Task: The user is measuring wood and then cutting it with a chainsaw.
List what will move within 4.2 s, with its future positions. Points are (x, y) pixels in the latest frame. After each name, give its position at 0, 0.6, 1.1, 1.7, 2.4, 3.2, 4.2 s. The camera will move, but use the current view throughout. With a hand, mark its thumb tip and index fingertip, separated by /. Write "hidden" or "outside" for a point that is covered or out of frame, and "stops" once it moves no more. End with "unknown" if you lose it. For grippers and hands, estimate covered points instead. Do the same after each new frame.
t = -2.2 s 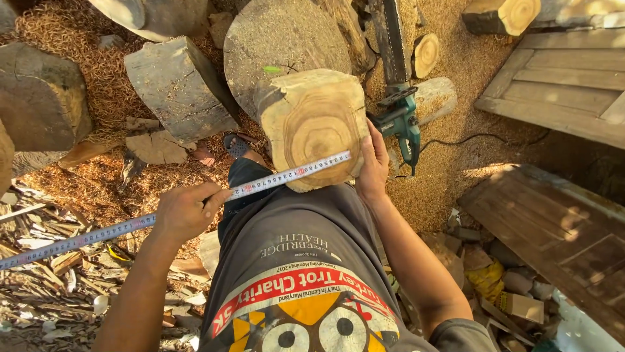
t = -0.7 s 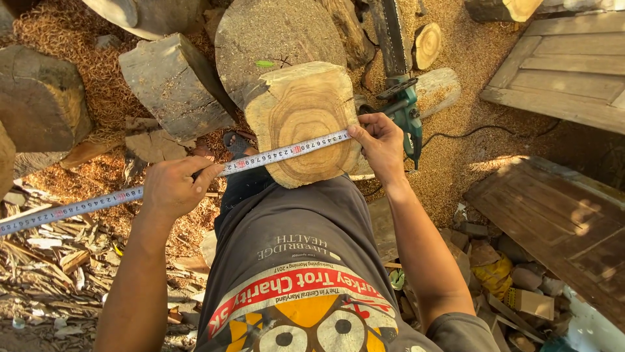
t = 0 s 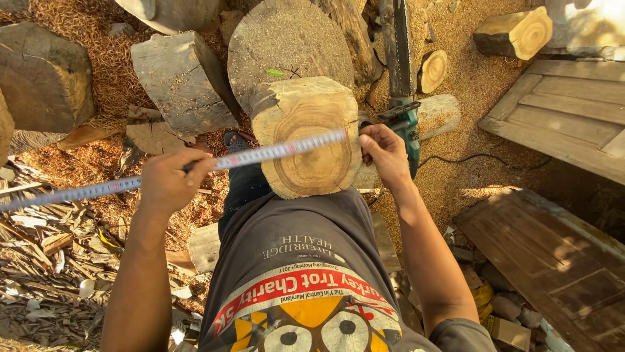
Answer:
white measuring tape strip: (146, 182) (180, 203) (197, 186) (181, 170) (126, 174) (155, 163) (254, 174)
log block with a pale hewn face: (306, 135) (298, 131) (287, 119) (228, 143) (211, 146) (248, 103) (261, 79)
left hand: (211, 162)/(211, 160) (175, 191)/(184, 200) (217, 179)/(219, 182) (193, 181)/(197, 181) (129, 167)/(151, 177) (157, 160)/(167, 168) (263, 178)/(258, 170)
right hand: (360, 138)/(360, 137) (334, 116)/(336, 88) (333, 106)/(328, 76) (218, 128)/(236, 88) (261, 98)/(272, 88) (331, 64)/(335, 48) (278, 63)/(304, 42)

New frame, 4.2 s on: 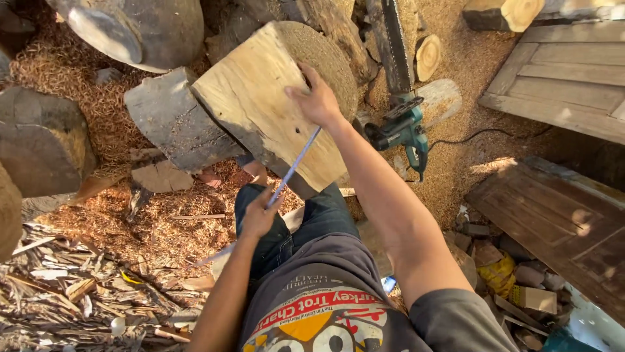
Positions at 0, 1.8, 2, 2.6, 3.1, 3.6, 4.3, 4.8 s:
white measuring tape strip: (273, 198) (132, 221) stops
log block with a pale hewn face: (273, 108) (321, 107) (327, 105) (345, 100) (358, 96) (291, 104) (299, 101) (339, 122)
flat cracked wood slab: (162, 176) (162, 176) (160, 168) (154, 162) (170, 216) (247, 146) (255, 160) (305, 181)
left hand: (283, 201)/(274, 192) (166, 192)/(169, 204) (159, 177)/(172, 180) (168, 175)/(167, 178) (158, 235)/(154, 219) (231, 148)/(226, 141) (233, 151)/(221, 142) (298, 138)/(269, 108)
right hand: (289, 90)/(312, 63) (380, 71)/(384, 64) unknown

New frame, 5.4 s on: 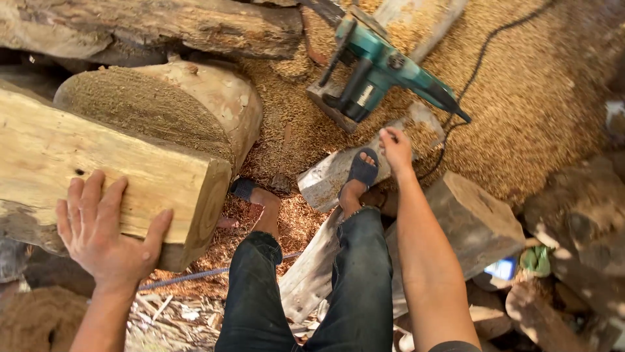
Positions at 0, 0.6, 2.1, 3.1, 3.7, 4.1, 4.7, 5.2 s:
log block with a pale hewn face: (103, 181) (33, 208) (103, 197) stops
teal electric chainsaw: (376, 61) (355, 84) outside (229, 314) (228, 315) (226, 318) stops
left hand: (167, 204)/(122, 182) (156, 246)/(108, 217) (284, 351)/outside (251, 293)/(250, 301) (247, 292)/(246, 297) (243, 293)/(245, 296) (238, 289)/(242, 296) (240, 288)/(242, 293)
right hand: (381, 131)/(384, 128) (357, 88)/(357, 94) (275, 325)/(261, 316) (324, 325)/(334, 296) (329, 315)/(334, 295) (330, 319)/(332, 298) stops

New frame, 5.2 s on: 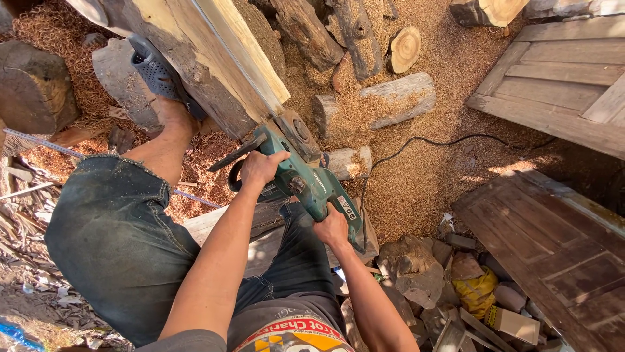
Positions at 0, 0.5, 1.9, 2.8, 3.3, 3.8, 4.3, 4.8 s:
right hand: (317, 219)/(323, 206) (317, 220)/(324, 206) (316, 218)/(322, 207) (316, 216)/(321, 206) (314, 219)/(320, 211) (311, 218)/(320, 211) stops

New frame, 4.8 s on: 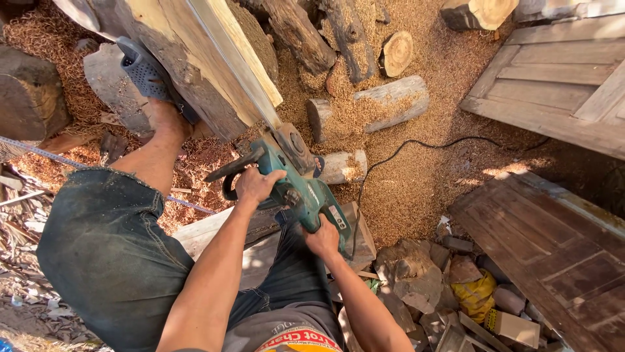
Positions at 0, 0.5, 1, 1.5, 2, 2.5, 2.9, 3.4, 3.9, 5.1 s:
teal electric chainsaw: (287, 176) (277, 172) stops
left hand: (283, 172)/(272, 183) (271, 168)/(250, 183) (271, 169)/(256, 183) (267, 166)/(254, 179) (268, 164)/(251, 175) (266, 162)/(255, 173) (269, 163)/(258, 173) (272, 165)/(256, 175) (270, 164)/(257, 174) (270, 161)/(258, 170)
right hand: (302, 225)/(315, 219) (286, 229)/(304, 221) (290, 230)/(307, 221) (289, 230)/(306, 220) (289, 231)/(306, 220) (286, 231)/(304, 221) (287, 230)/(304, 221) (293, 227)/(304, 221) (295, 227)/(305, 219) (296, 231)/(302, 222)

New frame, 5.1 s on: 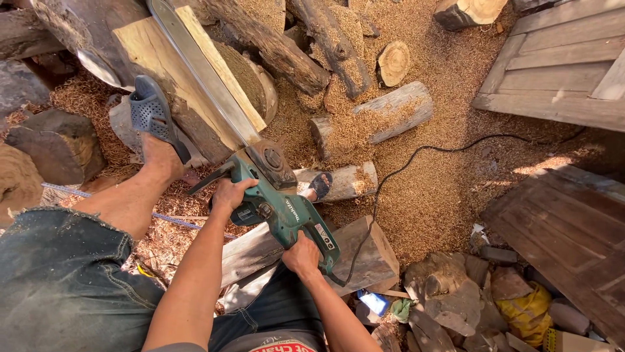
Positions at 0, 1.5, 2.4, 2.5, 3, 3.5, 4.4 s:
left hand: (255, 181)/(248, 192) (255, 181)/(248, 189) (253, 178)/(247, 187) (254, 178)/(247, 188) (256, 180)/(247, 189) (262, 181)/(252, 187) (269, 183)/(258, 190)
right hand: (289, 249)/(296, 239) (285, 247)/(296, 238) (280, 247)/(294, 239) (280, 248)/(295, 238) (285, 245)/(296, 236) (294, 241)/(301, 233) (298, 234)/(303, 223)

